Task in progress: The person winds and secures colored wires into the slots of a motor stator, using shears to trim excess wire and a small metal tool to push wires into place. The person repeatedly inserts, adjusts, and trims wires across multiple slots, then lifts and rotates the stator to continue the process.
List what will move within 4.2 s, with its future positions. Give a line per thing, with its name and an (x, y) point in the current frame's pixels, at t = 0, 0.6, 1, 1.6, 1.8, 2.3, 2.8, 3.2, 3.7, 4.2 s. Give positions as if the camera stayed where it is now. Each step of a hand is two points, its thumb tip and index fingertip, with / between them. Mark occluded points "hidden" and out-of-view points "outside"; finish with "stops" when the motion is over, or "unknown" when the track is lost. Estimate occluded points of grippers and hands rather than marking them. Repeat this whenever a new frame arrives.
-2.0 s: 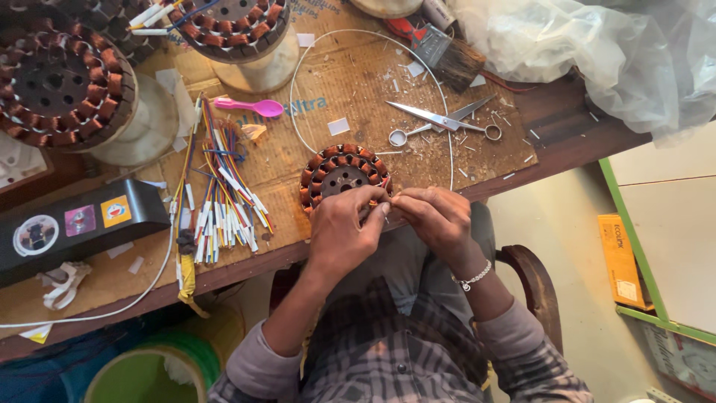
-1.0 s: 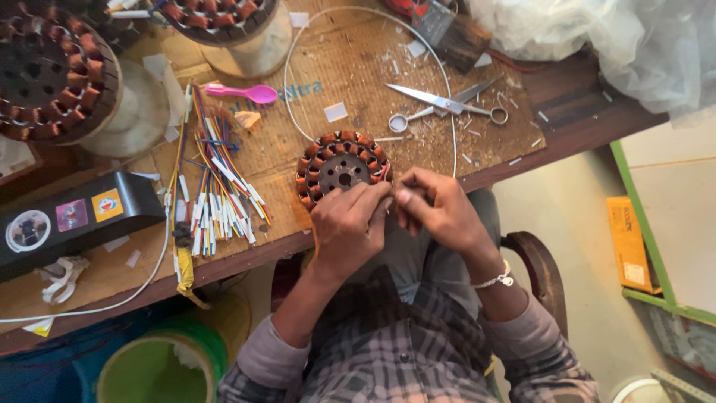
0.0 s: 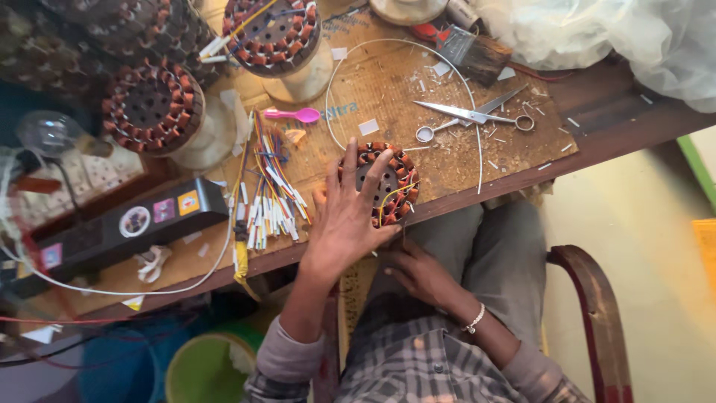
blue lead wire with white sleeve: hidden (384, 278) (388, 280) (413, 273) (397, 261) (412, 260) (327, 201) (372, 218) (379, 217) (418, 200)
left hand: (397, 234)/(385, 149) (391, 247)/(383, 148) (410, 227)/(384, 140) (395, 279)/(395, 273) (364, 258)/(367, 251) (405, 271)/(402, 246) (329, 201)/(323, 194) (374, 226)/(367, 207) (376, 220)/(373, 211) (413, 202)/(414, 191)
right hand: (389, 273)/(384, 254) (401, 288)/(402, 283) (405, 293)/(404, 285) (434, 282)/(428, 281) (433, 275)/(431, 276) (420, 267)/(423, 258) (441, 229)/(453, 229) (419, 195)/(425, 186) (423, 193)/(426, 189) (432, 202)/(432, 196)

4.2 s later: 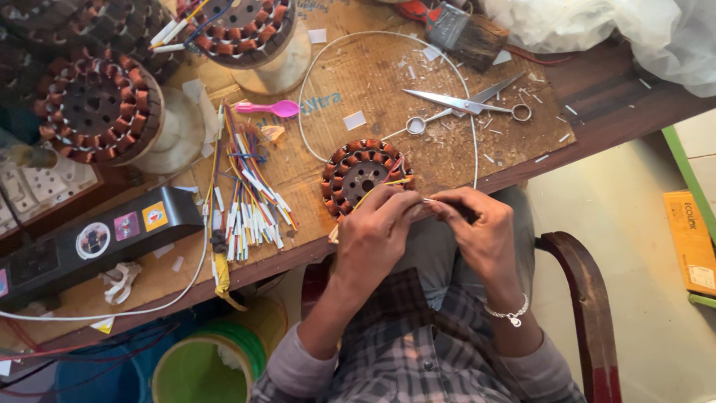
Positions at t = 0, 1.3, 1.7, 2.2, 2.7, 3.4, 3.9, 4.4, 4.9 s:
blue lead wire with white sleeve: (421, 203) (423, 193) (423, 193) (421, 201) (424, 197) (422, 208) (420, 198) (417, 187) (427, 200)
right hand: (436, 204)/(435, 196) (426, 199)/(431, 190) (428, 192)/(431, 183) (425, 209)/(430, 198) (436, 202)/(440, 192) (429, 219)/(434, 208) (429, 203)/(434, 194) (427, 186)/(432, 178) (437, 204)/(443, 197)

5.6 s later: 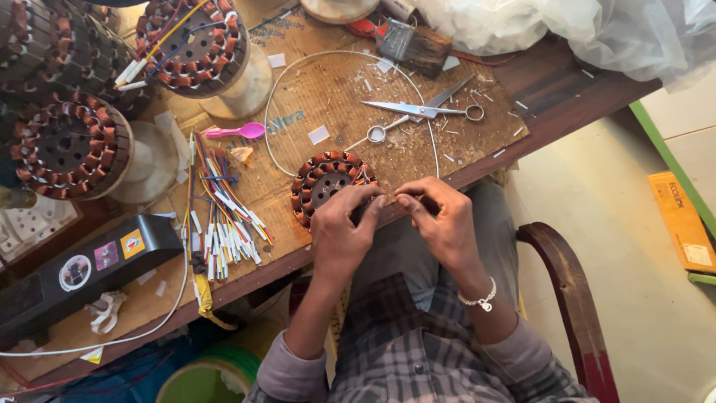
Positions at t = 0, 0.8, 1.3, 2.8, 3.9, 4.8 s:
blue lead wire with white sleeve: (387, 198) (388, 205) (385, 208) (383, 203) (365, 213) (367, 213)
right hand: (401, 198)/(402, 192) (402, 201)/(405, 196) (394, 211)/(398, 204) (390, 199)/(395, 194) (387, 208)/(385, 191) (398, 223)/(397, 194)

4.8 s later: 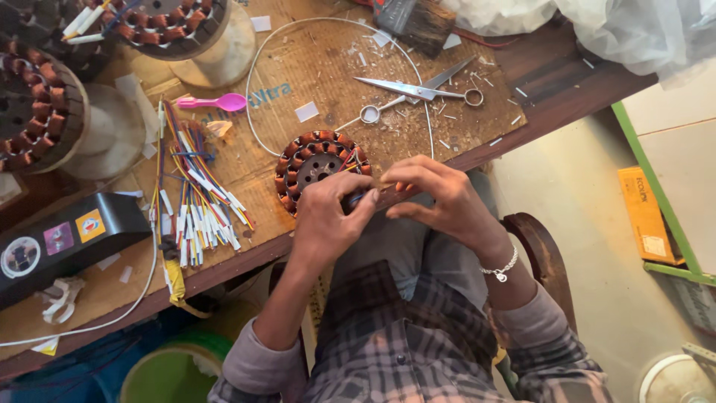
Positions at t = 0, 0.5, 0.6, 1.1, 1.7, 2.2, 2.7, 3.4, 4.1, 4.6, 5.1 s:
blue lead wire with white sleeve: (358, 198) (361, 201) (362, 199) (358, 193) (380, 186) (383, 188) (383, 188) (385, 190) (385, 192) stops
left hand: (375, 192)/(370, 182) (377, 195)/(374, 185) (377, 194)/(372, 185) (372, 190)/(370, 181) (378, 190)/(376, 180) (381, 193)/(378, 179) (379, 192)/(377, 183) (383, 197)/(379, 191) stops
right hand: (391, 211)/(392, 179) (390, 193)/(391, 187) (392, 191)/(390, 199) (393, 196)/(387, 186) (393, 194)/(394, 172) (396, 185)/(401, 186) (391, 191)/(391, 177) (403, 194)/(392, 182) (399, 196)/(396, 175) (417, 181)/(406, 188) (399, 197)/(400, 187)

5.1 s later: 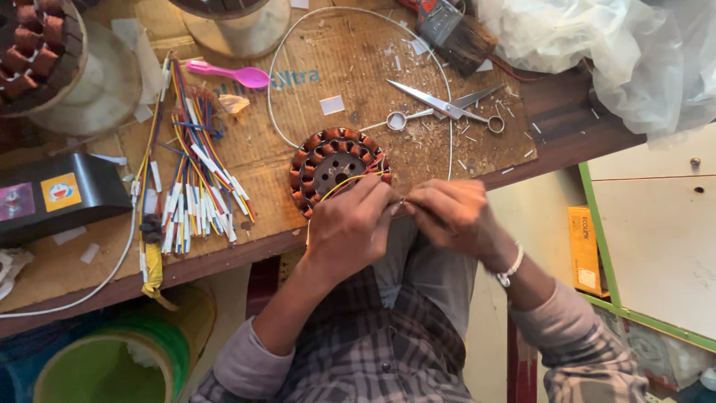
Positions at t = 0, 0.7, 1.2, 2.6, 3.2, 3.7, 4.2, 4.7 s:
steel scissors: (450, 110) (450, 110) (458, 99) (432, 255) (403, 268) (416, 251) (394, 246) (394, 238)
copper-wound stator with lead wires: (340, 176) (338, 175) (339, 170) (353, 202) (353, 202) (318, 192) (326, 181) (325, 181)
left hand: (394, 207)/(387, 202) (398, 207)/(396, 195) (400, 197)/(397, 191) (433, 281)/(417, 213) (402, 266)/(411, 251) (370, 231)/(370, 215) (385, 211)/(390, 196) (383, 214)/(383, 203)
right hand: (410, 206)/(412, 196) (401, 131)/(408, 122) (470, 119)/(476, 91) (422, 260)/(438, 247) (401, 278)/(395, 243) (402, 309)/(398, 285) (384, 299)/(379, 261) (380, 286)/(390, 255)

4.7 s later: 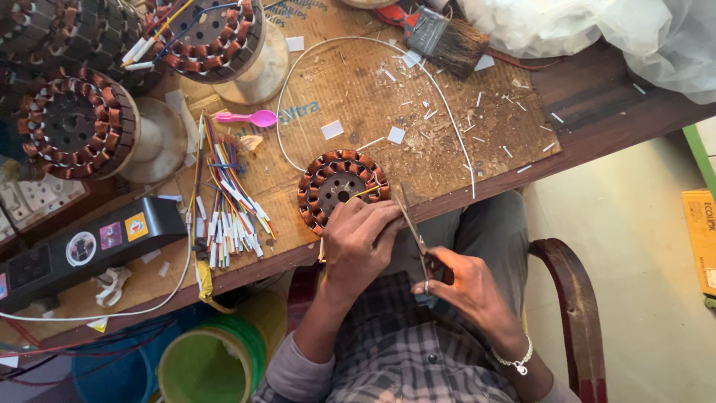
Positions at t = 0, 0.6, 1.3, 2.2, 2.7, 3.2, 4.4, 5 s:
steel scissors: (421, 242) (432, 239) (416, 230) (426, 224) (440, 214) (415, 229) (410, 215) (408, 212)
left hand: (402, 219)/(399, 209) (403, 218)/(400, 208) (389, 201)/(386, 188) (393, 202)/(391, 193) (381, 180)/(377, 171) (380, 182)/(376, 175) stops
right hand: (412, 287)/(426, 258) (427, 282)/(440, 262) (409, 283)/(420, 235) (422, 267)/(432, 242) (433, 274)/(442, 224) (412, 289)/(429, 266) (406, 266)/(427, 236) (403, 265)/(424, 229)

